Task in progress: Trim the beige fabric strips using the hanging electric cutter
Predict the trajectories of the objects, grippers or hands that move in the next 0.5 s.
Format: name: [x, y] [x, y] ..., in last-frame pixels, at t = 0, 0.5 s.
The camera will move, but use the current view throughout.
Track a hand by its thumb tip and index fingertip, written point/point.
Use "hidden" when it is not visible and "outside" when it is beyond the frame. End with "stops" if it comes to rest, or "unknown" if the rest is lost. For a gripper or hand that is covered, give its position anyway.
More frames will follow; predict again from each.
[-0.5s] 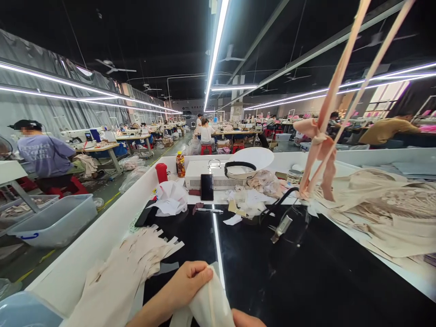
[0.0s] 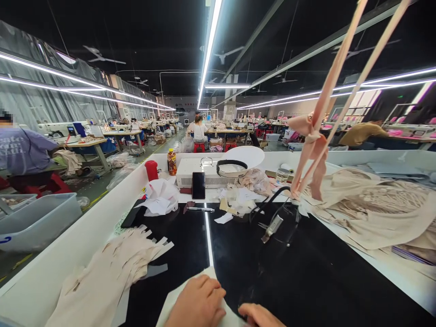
left hand: [217, 314]/[221, 296] [223, 314]/[228, 287]

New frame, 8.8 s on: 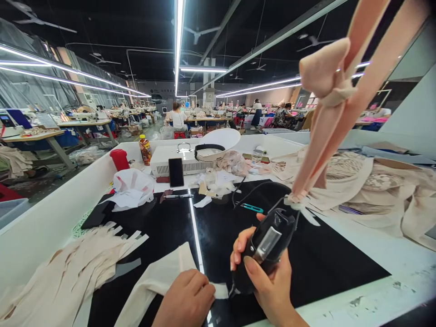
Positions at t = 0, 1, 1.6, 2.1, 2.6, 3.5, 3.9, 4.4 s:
beige fabric piece: [167, 280] [166, 279] [166, 279] [169, 279] [168, 279] [167, 281] [170, 280] [181, 279]
left hand: [210, 289]/[210, 296] [218, 289]/[217, 298] [217, 287]/[217, 295] [219, 288]/[220, 296] [217, 289]/[218, 294] [209, 295]/[214, 294] [208, 292]/[213, 294] [190, 280]/[197, 279]

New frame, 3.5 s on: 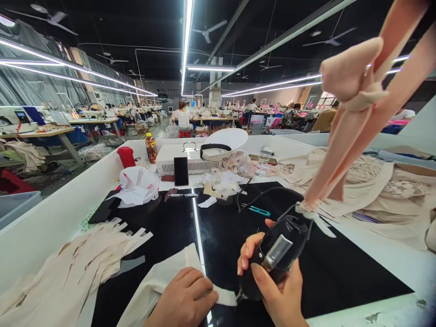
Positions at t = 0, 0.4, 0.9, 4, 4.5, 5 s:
black electric cutter: [275, 254] [277, 254] [279, 248] [267, 240] [275, 240] [275, 241]
beige fabric piece: [170, 280] [173, 279] [184, 279] hidden hidden [185, 278]
left hand: [212, 298]/[217, 297] [211, 294]/[215, 296] [193, 281]/[200, 280] unknown
right hand: [251, 260]/[270, 222] [252, 260]/[269, 223] [256, 255]/[270, 224] [244, 248]/[251, 233] [251, 243]/[260, 224] [252, 245]/[262, 223]

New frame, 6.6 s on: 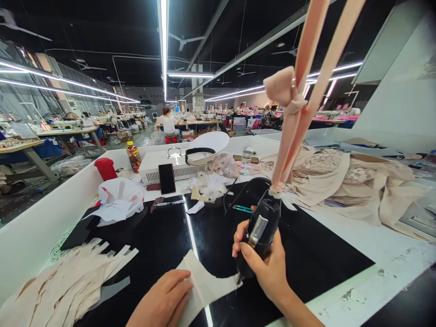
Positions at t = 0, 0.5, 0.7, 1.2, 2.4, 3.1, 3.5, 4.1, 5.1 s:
black electric cutter: [260, 233] [253, 226] [251, 228] [244, 228] [237, 233] [244, 226] [243, 233] [238, 239] [244, 234]
beige fabric piece: [196, 291] [206, 294] [207, 291] [204, 293] [197, 302] stops
left hand: [197, 296]/[200, 281] [189, 294]/[197, 296] [209, 314]/[218, 273] [213, 316]/[213, 286] [218, 312]/[221, 280] [216, 313]/[215, 282] [215, 316]/[215, 282] [213, 313]/[223, 274] [187, 288]/[195, 287]
right hand: [238, 239]/[249, 229] [234, 232]/[241, 223] [231, 234]/[238, 223] [223, 235]/[232, 218] [216, 241]/[228, 223] [224, 233]/[231, 221] [223, 242]/[231, 229] [217, 244]/[229, 228] [224, 245]/[232, 232]

